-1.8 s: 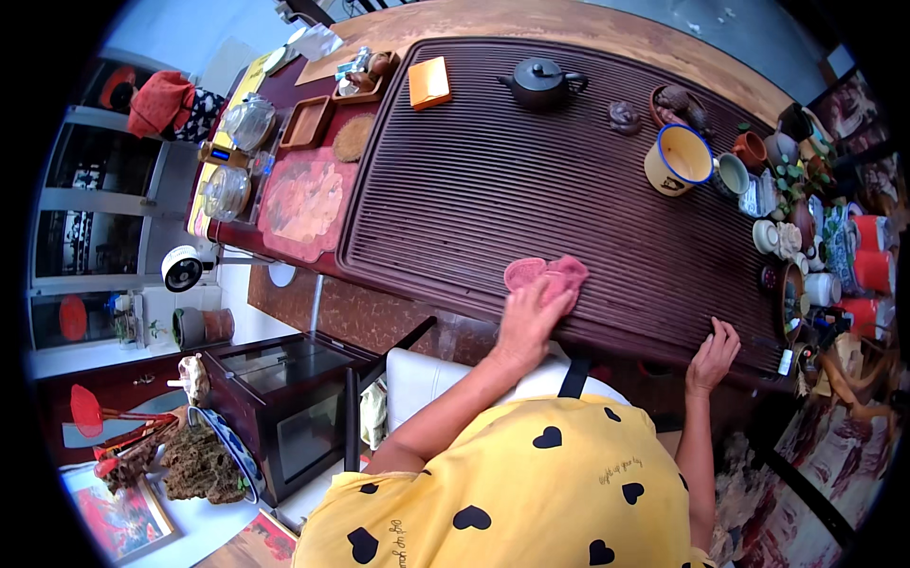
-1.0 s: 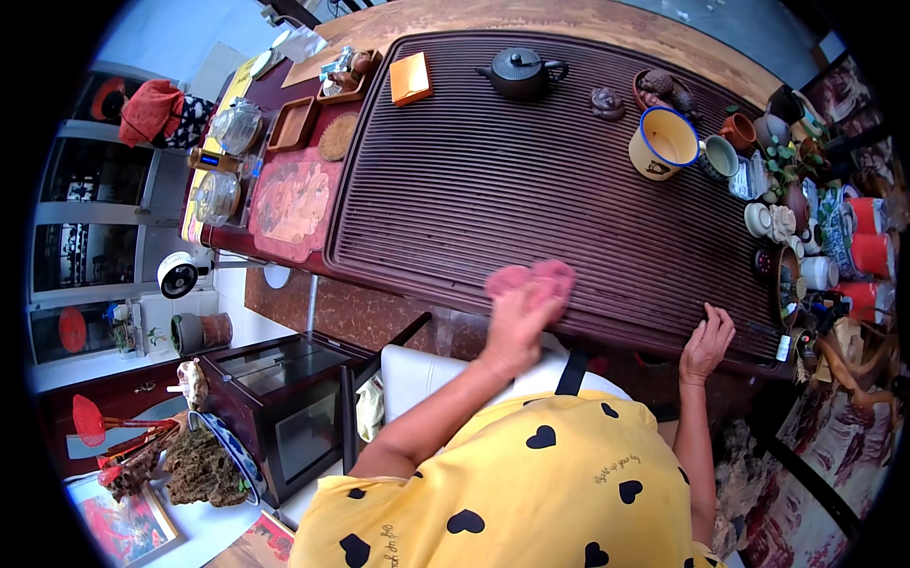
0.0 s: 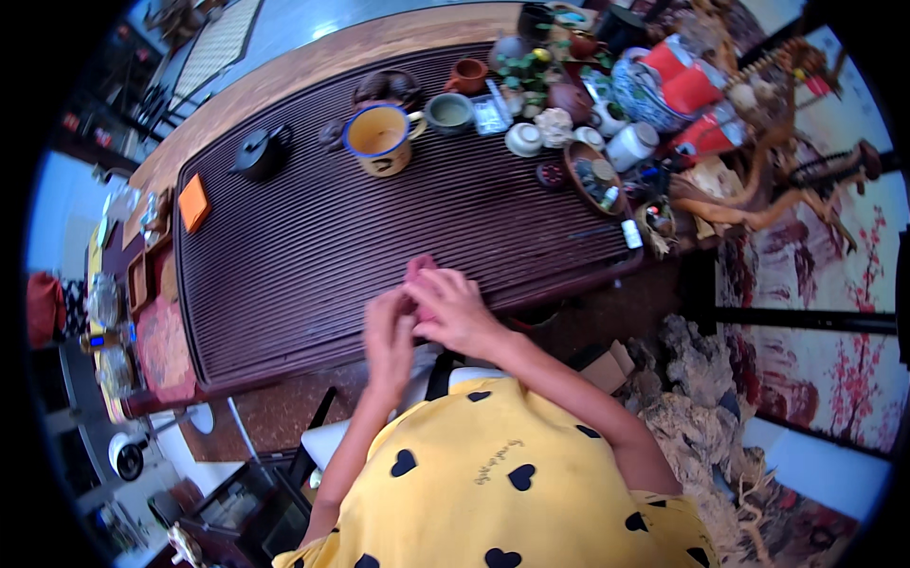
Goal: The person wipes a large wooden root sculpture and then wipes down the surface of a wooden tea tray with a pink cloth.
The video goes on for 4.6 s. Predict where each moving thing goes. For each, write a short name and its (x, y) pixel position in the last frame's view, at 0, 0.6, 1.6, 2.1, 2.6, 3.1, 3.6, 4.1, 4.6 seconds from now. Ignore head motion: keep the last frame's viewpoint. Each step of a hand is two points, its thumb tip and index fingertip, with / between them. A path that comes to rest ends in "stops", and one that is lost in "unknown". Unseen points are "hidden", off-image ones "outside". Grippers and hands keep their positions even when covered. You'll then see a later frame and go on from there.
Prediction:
pink cloth: (422, 281) (522, 257) (442, 248) (484, 235) (413, 228) (345, 247) (194, 307) (212, 349) (240, 385)
left hand: (410, 319)/(407, 292) (300, 318)/(284, 302) (301, 318)/(284, 305) (312, 319)/(292, 304) (318, 318)/(295, 301) (376, 265)/(361, 237) (199, 308)/(185, 294) (206, 347)/(201, 336) (250, 385)/(238, 376)
right hand: (421, 335)/(411, 288) (524, 275)/(523, 258) (456, 269)/(441, 244) (489, 253)/(487, 217) (411, 241)/(412, 205) (478, 274)/(476, 239) (475, 269)/(474, 243) stops

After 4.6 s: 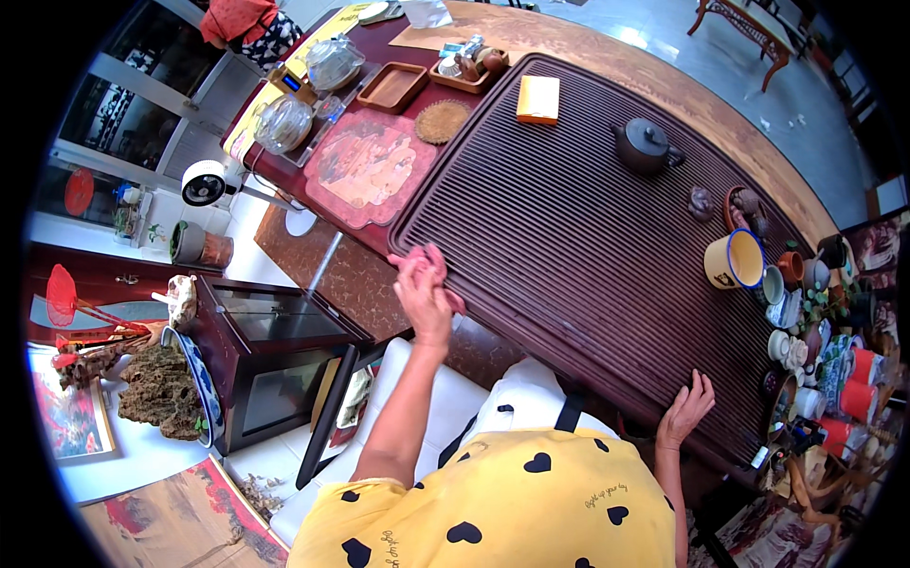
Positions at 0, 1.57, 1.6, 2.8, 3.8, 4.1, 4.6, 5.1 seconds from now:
pink cloth: (427, 275) (577, 315) (567, 314) (564, 337) (645, 351) (647, 352) (661, 360) (643, 344)
left hand: (435, 284)/(433, 267) (544, 296)/(547, 274) (523, 284)/(526, 265) (490, 281)/(494, 259) (550, 352)/(574, 351) (576, 363)/(586, 361) (586, 359)/(588, 350) (496, 337)/(498, 339)
right hand: (686, 388)/(697, 371) (571, 345)/(573, 306) (560, 341)/(561, 302) (556, 357)/(552, 340) (642, 375)/(638, 349) (646, 373)/(641, 350) (659, 384)/(657, 355) (637, 366)/(632, 341)

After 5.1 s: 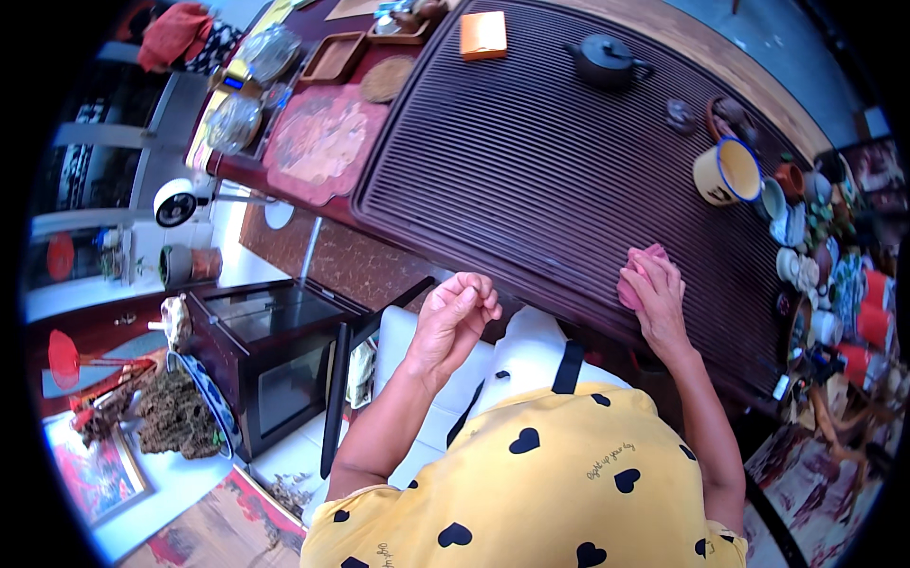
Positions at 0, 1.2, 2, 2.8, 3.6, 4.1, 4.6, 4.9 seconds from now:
pink cloth: (640, 274) (491, 193) (400, 170) (553, 218) (745, 316) (747, 365) (756, 424) (719, 388)
left hand: (469, 288)/(474, 290) (410, 232)/(406, 231) (328, 327)/(323, 324) (410, 203)/(411, 192) (380, 193)/(377, 183) (371, 187)/(366, 178) (364, 183)/(359, 173) (376, 189)/(370, 181)
right hand: (637, 299)/(627, 272) (493, 209)/(476, 198) (404, 197)/(388, 184) (532, 261)/(531, 244) (732, 327)/(734, 315) (733, 375)/(740, 361) (743, 430)/(765, 421) (702, 396)/(718, 383)

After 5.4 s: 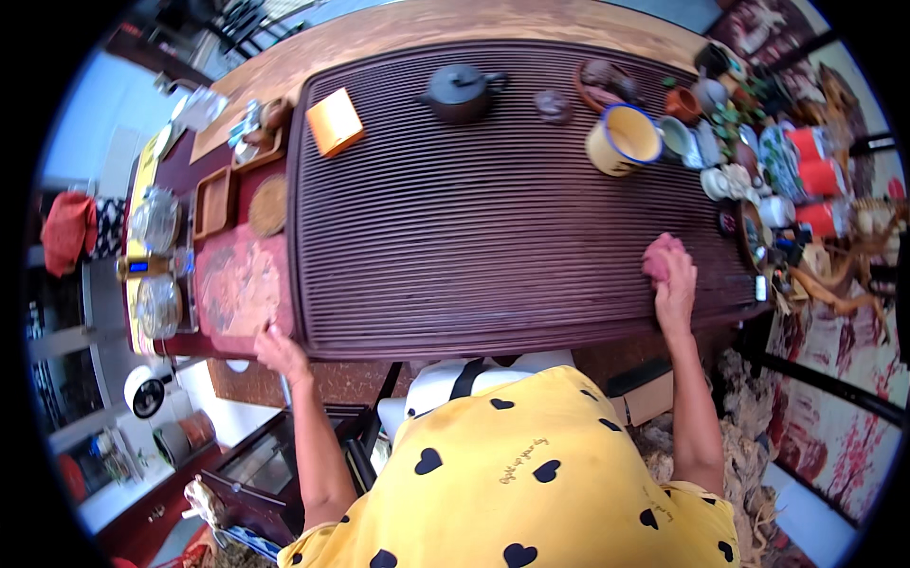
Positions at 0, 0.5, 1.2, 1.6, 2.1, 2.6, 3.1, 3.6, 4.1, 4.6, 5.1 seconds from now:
pink cloth: (661, 257) (314, 305) (398, 273) (389, 265) (533, 252) (555, 268) (402, 302) (676, 246) (406, 238) (392, 202) (314, 293)
left hand: (273, 326)/(264, 322) (291, 321)/(295, 313) (324, 316)/(302, 303) (318, 313)/(292, 303) (353, 334)/(319, 300) (351, 339)/(310, 296) (347, 339)/(289, 294) (339, 341)/(288, 297) (349, 336)/(290, 292) (300, 362)/(291, 348) (303, 358)/(299, 344)
right hand: (660, 280)/(658, 252) (324, 330)/(309, 319) (417, 291)/(392, 282) (405, 283)/(387, 273) (547, 278)/(526, 259) (564, 295)/(545, 280) (417, 336)/(410, 327) (671, 261)/(678, 236) (411, 264)/(390, 253) (391, 224)/(376, 213) (331, 307)/(310, 308)

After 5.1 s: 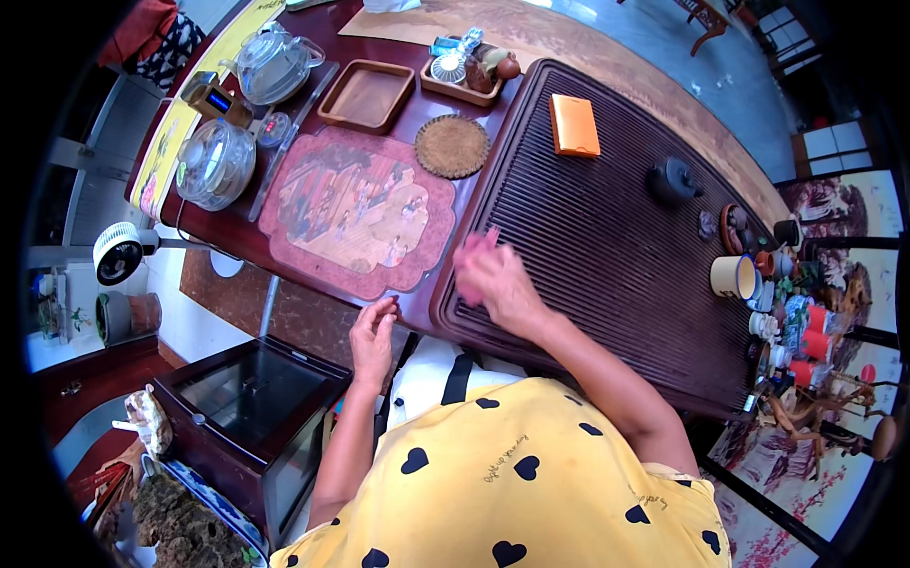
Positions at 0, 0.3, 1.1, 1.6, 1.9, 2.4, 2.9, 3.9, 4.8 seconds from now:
pink cloth: (473, 264) (452, 201) (472, 217) (492, 218) (522, 146) (484, 245) (463, 278) (497, 145) (560, 74)
flat orange box: (574, 125) (574, 125) (574, 125) (574, 125) (574, 125) (574, 125) (591, 150) (619, 188) (619, 188)
left hand: (389, 316)/(391, 299) (389, 313)/(393, 297) (477, 244)/(447, 199) (488, 231)/(492, 193) (519, 140)/(525, 116) (470, 260)/(482, 228) (452, 295)/(463, 261) (405, 209)/(379, 183) (389, 217)/(364, 189)
right hand: (484, 287)/(462, 277) (479, 231)/(452, 211) (465, 271)/(460, 208) (573, 346)/(582, 321) (562, 347)/(575, 322) (569, 240)/(607, 207) (570, 181)/(607, 148) (499, 164)/(493, 147) (564, 79)/(559, 70)

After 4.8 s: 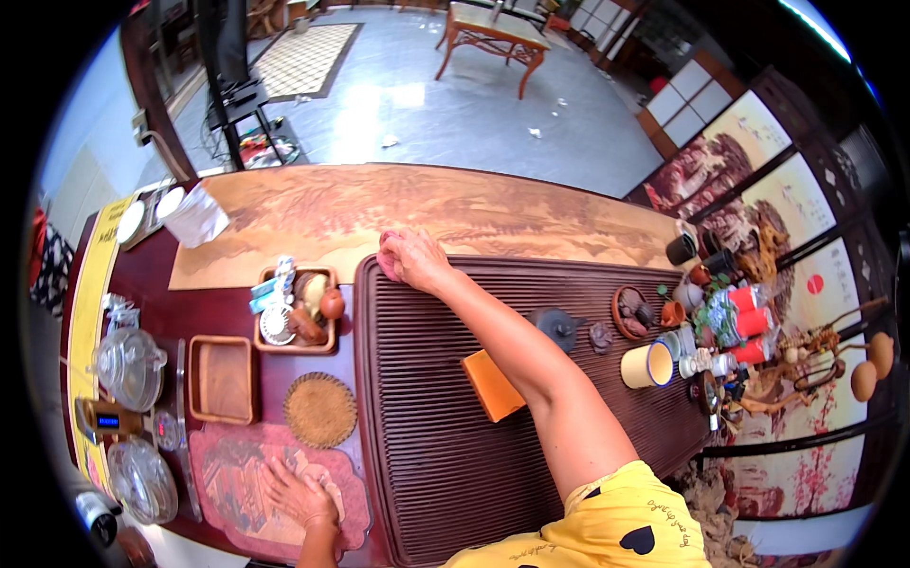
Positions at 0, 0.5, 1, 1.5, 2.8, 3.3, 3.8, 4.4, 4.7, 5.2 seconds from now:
pink cloth: (390, 260) (565, 265) (610, 270) (464, 267) (533, 286) (367, 296) (534, 293) (504, 293) (398, 296) (487, 297)
right hand: (396, 264)/(387, 254) (574, 269)/(563, 262) (611, 279)/(612, 259) (463, 277)/(466, 254) (557, 299)/(542, 286) (381, 301)/(367, 291) (558, 306)/(545, 291) (533, 304)/(514, 291) (429, 304)/(411, 289) (519, 306)/(500, 298)

